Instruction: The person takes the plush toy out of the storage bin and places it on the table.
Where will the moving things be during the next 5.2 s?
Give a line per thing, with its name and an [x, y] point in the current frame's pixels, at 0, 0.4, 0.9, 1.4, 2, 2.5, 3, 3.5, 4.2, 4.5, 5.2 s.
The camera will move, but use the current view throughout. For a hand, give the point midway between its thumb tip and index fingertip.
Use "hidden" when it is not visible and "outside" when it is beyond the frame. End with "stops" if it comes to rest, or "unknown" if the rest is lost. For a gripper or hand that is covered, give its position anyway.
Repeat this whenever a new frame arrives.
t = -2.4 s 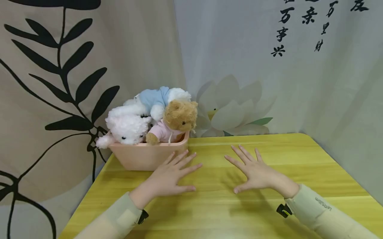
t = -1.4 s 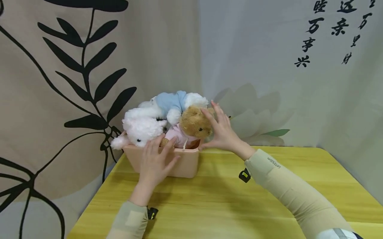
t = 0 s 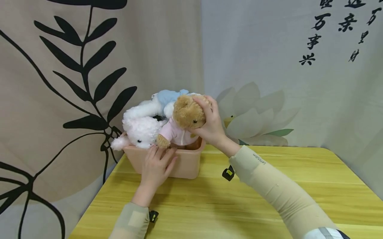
tan teddy bear in pink hoodie: [183, 125] [186, 116] [200, 93] [233, 90] [236, 124] [229, 137] [228, 139] [229, 139] stops
white teddy bear in blue hoodie: [168, 102] [168, 102] [168, 102] [168, 102] [168, 102] [168, 102] [168, 102] [168, 102] [168, 102] [178, 111] [174, 103]
right hand: [187, 114] [191, 102] [210, 72] [239, 69] [232, 106] [225, 121] [222, 123] [220, 121] [199, 119] [192, 118] [189, 104]

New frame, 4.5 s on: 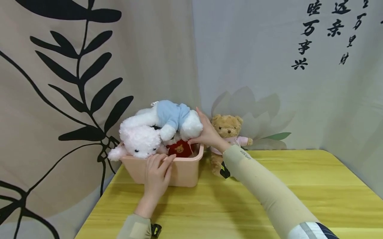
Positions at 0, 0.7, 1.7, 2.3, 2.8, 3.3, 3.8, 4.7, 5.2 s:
white teddy bear in blue hoodie: [172, 118] [167, 110] [252, 81] [287, 135] [272, 134] [266, 141] [267, 142] [254, 136] [254, 136]
right hand: [189, 125] [185, 111] [272, 61] [281, 107] [266, 110] [257, 119] [254, 123] [170, 118] [133, 141]

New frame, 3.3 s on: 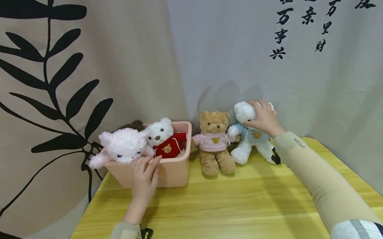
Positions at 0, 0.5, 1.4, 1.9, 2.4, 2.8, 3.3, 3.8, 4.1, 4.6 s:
white teddy bear in blue hoodie: [253, 133] [254, 134] [243, 132] stops
pale pink plush bear: [123, 147] [123, 147] [123, 147] [118, 148] [117, 146] [120, 135] [158, 114] [165, 123] [164, 125] [173, 98]
right hand: [242, 112] [240, 116] [153, 120] [114, 149] [115, 145] [117, 121] [151, 89] [158, 102] [157, 107] [173, 75]

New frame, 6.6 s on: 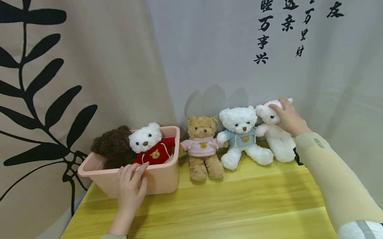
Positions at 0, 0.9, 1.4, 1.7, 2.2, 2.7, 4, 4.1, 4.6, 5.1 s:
pale pink plush bear: [276, 131] [270, 136] [264, 135] stops
right hand: [269, 115] [264, 118] [257, 101] [225, 96] [160, 108] [146, 104] [135, 140] [136, 140] [136, 141] [134, 131]

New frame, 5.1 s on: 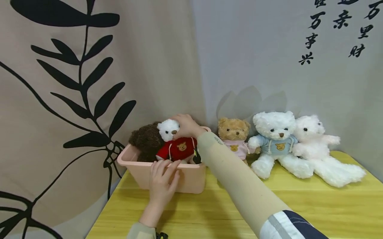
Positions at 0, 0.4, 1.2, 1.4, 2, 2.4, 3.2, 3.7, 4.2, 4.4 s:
white teddy bear in red hoodie: [178, 141] [179, 122] [245, 140] [246, 159] [241, 196] [241, 192] stops
right hand: [167, 128] [169, 101] [237, 113] [241, 131] [232, 168] [231, 165] [229, 159] [210, 122] [165, 104] [157, 113]

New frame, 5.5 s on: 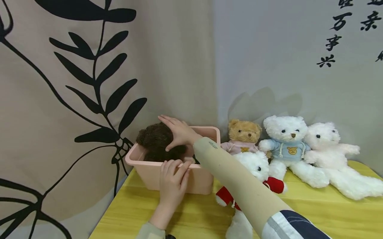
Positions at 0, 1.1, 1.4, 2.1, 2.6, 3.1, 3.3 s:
dark brown teddy bear: [159, 143] [161, 144] [162, 145] [168, 145] [171, 144] [181, 111] [197, 89]
right hand: [159, 134] [163, 141] [166, 145] [163, 141] [163, 136] [178, 91] [196, 67]

